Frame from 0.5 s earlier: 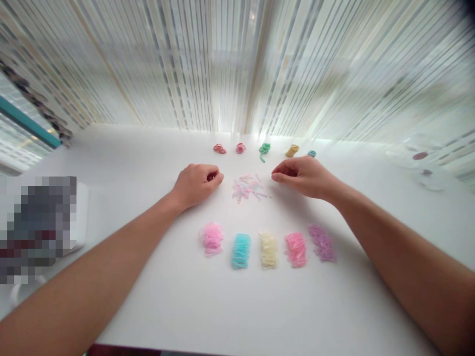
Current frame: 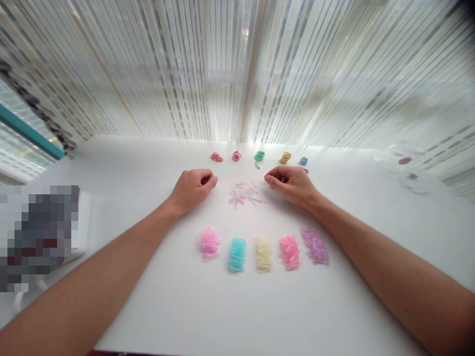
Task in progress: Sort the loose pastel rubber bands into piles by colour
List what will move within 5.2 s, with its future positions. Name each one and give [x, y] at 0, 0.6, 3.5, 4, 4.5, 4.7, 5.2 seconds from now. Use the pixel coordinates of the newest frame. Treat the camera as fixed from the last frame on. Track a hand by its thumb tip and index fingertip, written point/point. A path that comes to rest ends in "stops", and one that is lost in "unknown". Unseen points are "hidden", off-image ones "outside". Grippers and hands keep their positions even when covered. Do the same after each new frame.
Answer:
left hand: [215, 179]/[208, 189] [193, 170]/[177, 177] [293, 117]/[317, 163] unknown
right hand: [266, 179]/[266, 182] [276, 171]/[292, 180] [329, 130]/[258, 155] [261, 180]/[261, 178] [255, 185]/[254, 186] [256, 184]/[255, 186] [264, 173]/[265, 175]

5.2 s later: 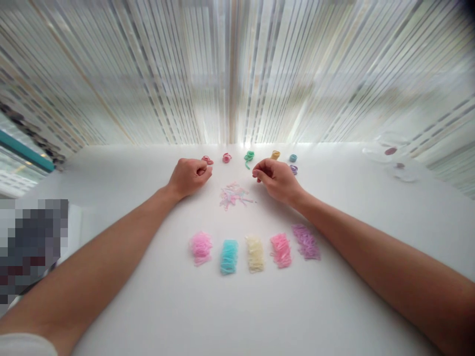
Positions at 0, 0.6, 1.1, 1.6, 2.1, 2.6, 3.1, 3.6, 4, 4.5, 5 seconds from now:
translucent lilac rubber band: hidden hidden [250, 185] [248, 187] [250, 184] [249, 184] [249, 186] [249, 190] [249, 187] [249, 184] [256, 174]
left hand: [210, 169]/[196, 176] [224, 175]/[222, 177] [210, 170]/[209, 175] [211, 170]/[210, 177] [211, 171]/[211, 176] [212, 171]/[211, 175] [212, 172]/[211, 176] [212, 172]/[212, 176] [213, 172]/[213, 176] [205, 169]/[201, 175] [193, 169]/[189, 175]
right hand: [254, 173]/[255, 174] [247, 182]/[248, 178] [257, 183]/[255, 180] [252, 186]/[254, 188] [253, 181]/[254, 184] [255, 183]/[254, 184] [254, 184]/[254, 185] [256, 186]/[254, 186] [254, 183]/[255, 186] [255, 181]/[255, 184] [257, 174]/[260, 178]

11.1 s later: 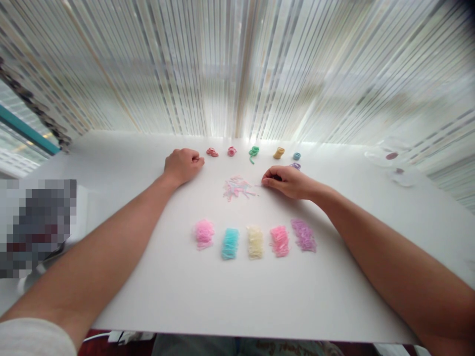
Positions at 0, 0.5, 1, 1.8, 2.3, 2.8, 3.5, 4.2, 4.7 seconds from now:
translucent lilac rubber band: [257, 186] [257, 186] [257, 186] [257, 185] [257, 184] [258, 186] [257, 186] [259, 185] [299, 198]
right hand: [262, 182]/[265, 185] [264, 187]/[264, 186] [262, 185]/[265, 186] [262, 184]/[265, 186] [262, 186]/[264, 186] [262, 187]/[264, 186] [264, 187]/[265, 187] [265, 185]/[267, 186] [306, 200]/[312, 203]

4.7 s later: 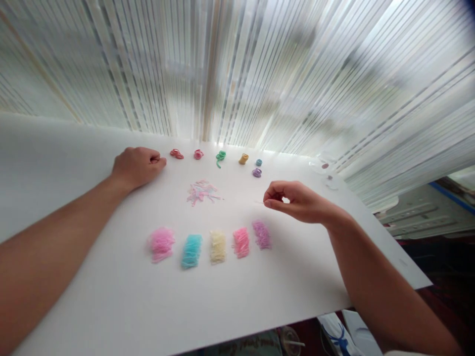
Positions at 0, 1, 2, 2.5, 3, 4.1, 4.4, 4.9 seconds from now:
translucent lilac rubber band: hidden hidden [208, 183] [205, 186] [212, 189] [263, 212] [263, 221] [262, 223]
right hand: [264, 204]/[270, 206] [272, 216]/[275, 220] [213, 180]/[214, 182] [210, 184]/[210, 186] [217, 185]/[220, 191] [268, 214]/[272, 219] [268, 220]/[272, 225] [267, 222]/[269, 227]

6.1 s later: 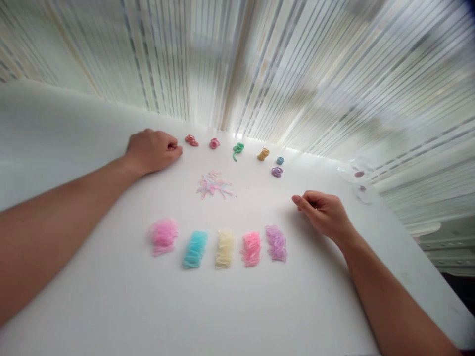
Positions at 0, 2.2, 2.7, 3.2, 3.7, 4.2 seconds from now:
left hand: [178, 150]/[167, 157] [180, 153]/[175, 162] [180, 150]/[173, 159] [181, 151]/[175, 159] [179, 151]/[171, 160] [179, 150]/[170, 160]
right hand: [292, 197]/[303, 214] [294, 198]/[297, 201] [297, 193]/[297, 199] [245, 181]/[244, 182] [231, 182]/[232, 185] [232, 181]/[234, 186]

